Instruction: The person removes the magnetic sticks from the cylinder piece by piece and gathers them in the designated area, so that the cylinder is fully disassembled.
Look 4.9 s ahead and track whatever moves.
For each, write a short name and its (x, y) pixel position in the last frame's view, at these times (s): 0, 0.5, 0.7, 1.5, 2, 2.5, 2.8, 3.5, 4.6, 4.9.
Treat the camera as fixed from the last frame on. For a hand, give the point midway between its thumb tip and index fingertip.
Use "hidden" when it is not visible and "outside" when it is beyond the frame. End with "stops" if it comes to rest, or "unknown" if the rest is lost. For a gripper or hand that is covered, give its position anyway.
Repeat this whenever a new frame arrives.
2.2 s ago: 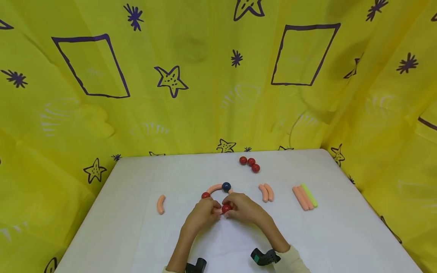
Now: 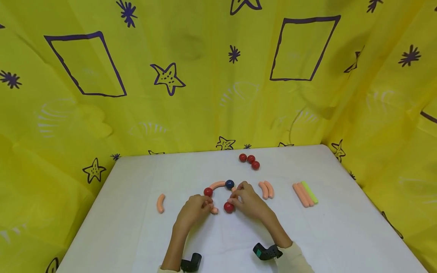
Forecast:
curved peach magnetic stick: (212, 209) (206, 202) (205, 202) (204, 202) (206, 202) (207, 203) (208, 203) (208, 204) (172, 190) (156, 195)
red magnetic ball: (208, 193) (208, 192) (211, 193) (215, 196) (216, 198) (218, 199) stops
curved peach magnetic stick: (218, 184) (220, 189) (223, 194) (224, 199) (227, 204) (228, 206) (230, 207) stops
blue magnetic ball: (229, 184) (231, 195) (232, 204) (230, 213) (231, 219) stops
curved peach magnetic stick: (235, 194) (234, 210) (224, 221) (220, 228) (220, 232) stops
red magnetic ball: (229, 207) (223, 218) (212, 222) (205, 225) stops
left hand: (215, 206) (211, 206) (211, 206) (206, 205) (209, 205) (210, 208) (210, 208) (210, 207) (174, 193) (158, 198)
right hand: (233, 202) (233, 221) (225, 231) (230, 216) (228, 199) (219, 200) (220, 199) (222, 197) stops

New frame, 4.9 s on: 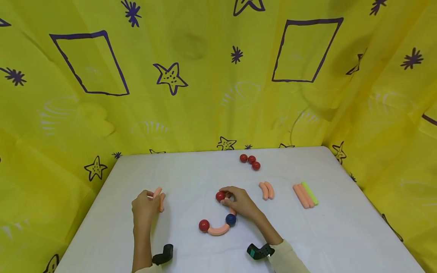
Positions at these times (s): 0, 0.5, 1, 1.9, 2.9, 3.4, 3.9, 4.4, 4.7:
curved peach magnetic stick: (156, 194) (153, 200) stops
left hand: (159, 197) (155, 203) (154, 201) (195, 195) (220, 195) (224, 199) stops

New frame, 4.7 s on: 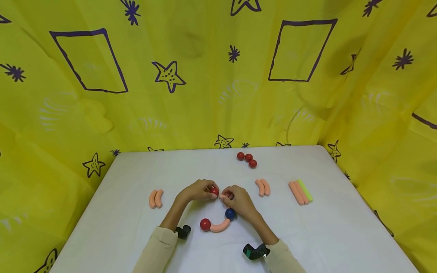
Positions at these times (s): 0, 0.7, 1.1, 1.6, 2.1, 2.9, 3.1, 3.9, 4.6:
red magnetic ball: (214, 193) (215, 182) (223, 169) (230, 163) (231, 161) stops
curved peach magnetic stick: (226, 199) (225, 199) (226, 199) (225, 199) (226, 199) (226, 198) (226, 199) (221, 199) (217, 201)
blue magnetic ball: (230, 214) (230, 214) (230, 214) (230, 214) (230, 215) (230, 214) (230, 214) (231, 206) (229, 196)
curved peach magnetic stick: (221, 227) (220, 227) (220, 228) (221, 228) (221, 229) (221, 228) (221, 228) (228, 223) hidden
red magnetic ball: (206, 224) (205, 225) (205, 225) (206, 225) (205, 226) (206, 225) (205, 225) (214, 227) (242, 219)
left hand: (220, 195) (220, 184) (228, 172) (235, 166) (234, 161) (225, 167) (225, 174) (222, 197) (221, 203)
right hand: (224, 198) (225, 198) (225, 198) (224, 198) (224, 199) (225, 198) (226, 198) (234, 210) (232, 197)

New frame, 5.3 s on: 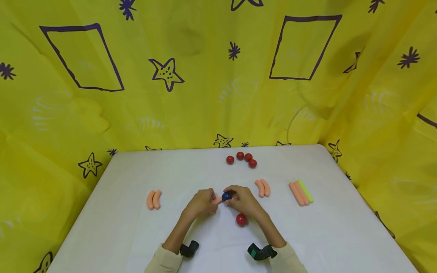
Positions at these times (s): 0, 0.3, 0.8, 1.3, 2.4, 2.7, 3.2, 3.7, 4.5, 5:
curved peach magnetic stick: (215, 202) (214, 200) (215, 200) (215, 201) (141, 192) (141, 197) (143, 200) stops
left hand: (218, 206) (219, 203) (219, 203) (218, 204) (145, 191) (143, 196) (145, 197) (145, 197) (145, 198) (148, 186)

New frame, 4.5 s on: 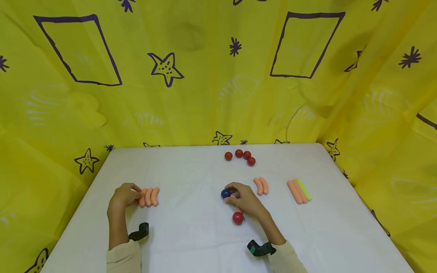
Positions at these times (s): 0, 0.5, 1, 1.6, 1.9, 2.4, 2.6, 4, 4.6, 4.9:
blue magnetic ball: (225, 194) (225, 194) (225, 194) (216, 198) (216, 198) (216, 200) (215, 196) (219, 156) stops
curved peach magnetic stick: hidden (238, 207) (237, 207) (229, 199) stops
left hand: (143, 195) (146, 183) (197, 184) (222, 201) (222, 202) (222, 203) (221, 199) (223, 157) stops

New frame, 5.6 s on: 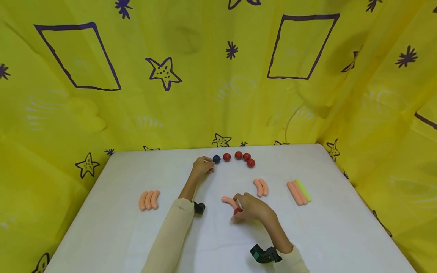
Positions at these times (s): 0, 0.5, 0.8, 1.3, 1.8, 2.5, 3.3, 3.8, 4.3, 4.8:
curved peach magnetic stick: (230, 201) (221, 199) (221, 198) (220, 200) (220, 200) (220, 202) (219, 202) (217, 201) (214, 200) (214, 200)
red magnetic ball: (238, 212) (234, 198) (234, 195) (231, 195) (231, 194) (235, 190) (234, 185) (233, 170) (236, 164) (235, 163)
left hand: (216, 163) (222, 187) (224, 197) (226, 200) (226, 200) (226, 202) (226, 201) (224, 200) (221, 198) (220, 198)
right hand: (236, 212) (235, 200) (234, 195) (232, 195) (232, 195) (235, 191) (236, 184) (236, 169) (238, 163) (238, 163)

